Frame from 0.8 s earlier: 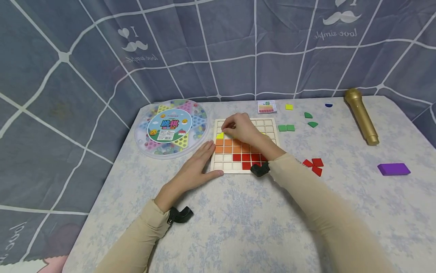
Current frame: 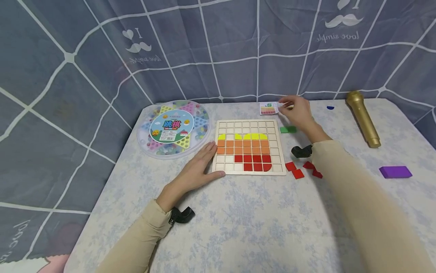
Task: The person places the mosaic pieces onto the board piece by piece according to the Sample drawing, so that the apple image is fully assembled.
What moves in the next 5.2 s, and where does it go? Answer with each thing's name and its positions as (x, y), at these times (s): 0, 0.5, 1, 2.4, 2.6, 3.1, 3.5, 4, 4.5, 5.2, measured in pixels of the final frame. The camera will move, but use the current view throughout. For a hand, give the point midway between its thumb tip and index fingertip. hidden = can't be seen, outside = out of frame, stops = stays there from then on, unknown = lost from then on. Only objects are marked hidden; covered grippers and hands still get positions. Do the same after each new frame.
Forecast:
yellow square mosaic piece: (289, 110) (289, 112) (284, 114) (251, 116) (241, 121) (230, 135) stops
sample drawing card: (269, 108) (269, 108) (269, 108) (269, 108) (269, 108) (269, 108) (269, 108) (254, 105) (254, 105) (261, 109)
right hand: (278, 105) (288, 110) (283, 112) (247, 117) (238, 122) (227, 136) (229, 132) (253, 111) (256, 111) (270, 110)

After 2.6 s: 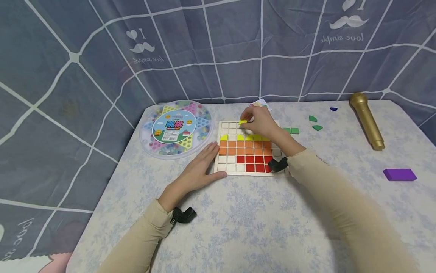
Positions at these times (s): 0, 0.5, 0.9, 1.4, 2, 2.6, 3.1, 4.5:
yellow square mosaic piece: (243, 122) (232, 136) stops
right hand: (240, 123) (229, 137) (231, 132) (255, 112) (259, 112) (273, 111) (287, 122) (290, 166)

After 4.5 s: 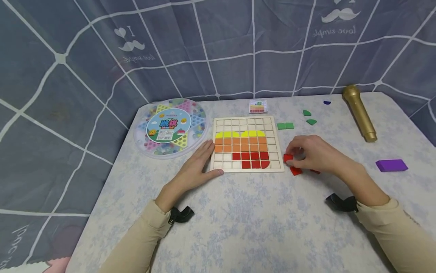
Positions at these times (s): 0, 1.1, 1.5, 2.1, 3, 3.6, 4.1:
red square mosaic piece: (288, 159) (237, 163) stops
right hand: (285, 162) (234, 165) (233, 167) (272, 159) (313, 159) (316, 162) (313, 160)

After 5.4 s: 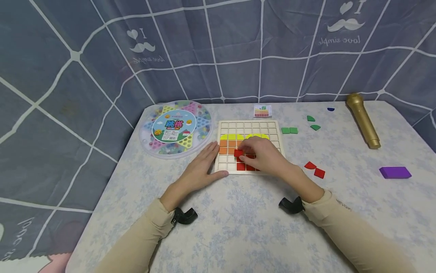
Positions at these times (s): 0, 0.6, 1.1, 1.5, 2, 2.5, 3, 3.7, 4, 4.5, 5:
red square mosaic piece: (300, 174) (300, 174) (300, 174) (300, 174) (299, 174) (299, 173) (293, 173) (246, 165) (236, 165) (231, 166) (232, 167)
right hand: (238, 156) (233, 160) (232, 160) (236, 160) (264, 165) (294, 174) (290, 176) (243, 167) (231, 167) (227, 168) (234, 165)

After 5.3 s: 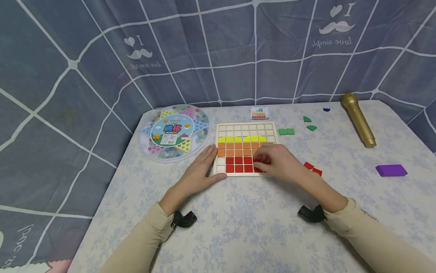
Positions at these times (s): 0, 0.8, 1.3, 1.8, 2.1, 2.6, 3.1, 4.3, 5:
red square mosaic piece: (317, 172) (317, 172) (318, 170) (311, 160) (288, 153) (254, 153) (227, 159) (221, 161) (221, 161)
right hand: (252, 165) (306, 167) (315, 172) (306, 163) (284, 156) (248, 155) (222, 160) (261, 148) (282, 132)

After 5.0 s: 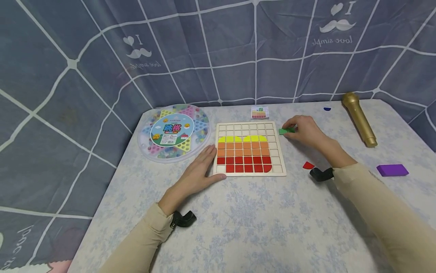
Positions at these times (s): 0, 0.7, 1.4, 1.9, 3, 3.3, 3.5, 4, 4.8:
green square mosaic piece: (283, 132) (268, 125) (255, 126) (253, 126) (253, 126) (253, 126) (253, 126) hidden hidden
green square mosaic piece: (291, 130) hidden hidden hidden (291, 131) (284, 127) (271, 127) (250, 131) (246, 133)
right hand: (282, 132) (267, 125) (253, 125) (253, 125) (289, 131) (282, 128) (269, 127) (247, 131) (245, 133)

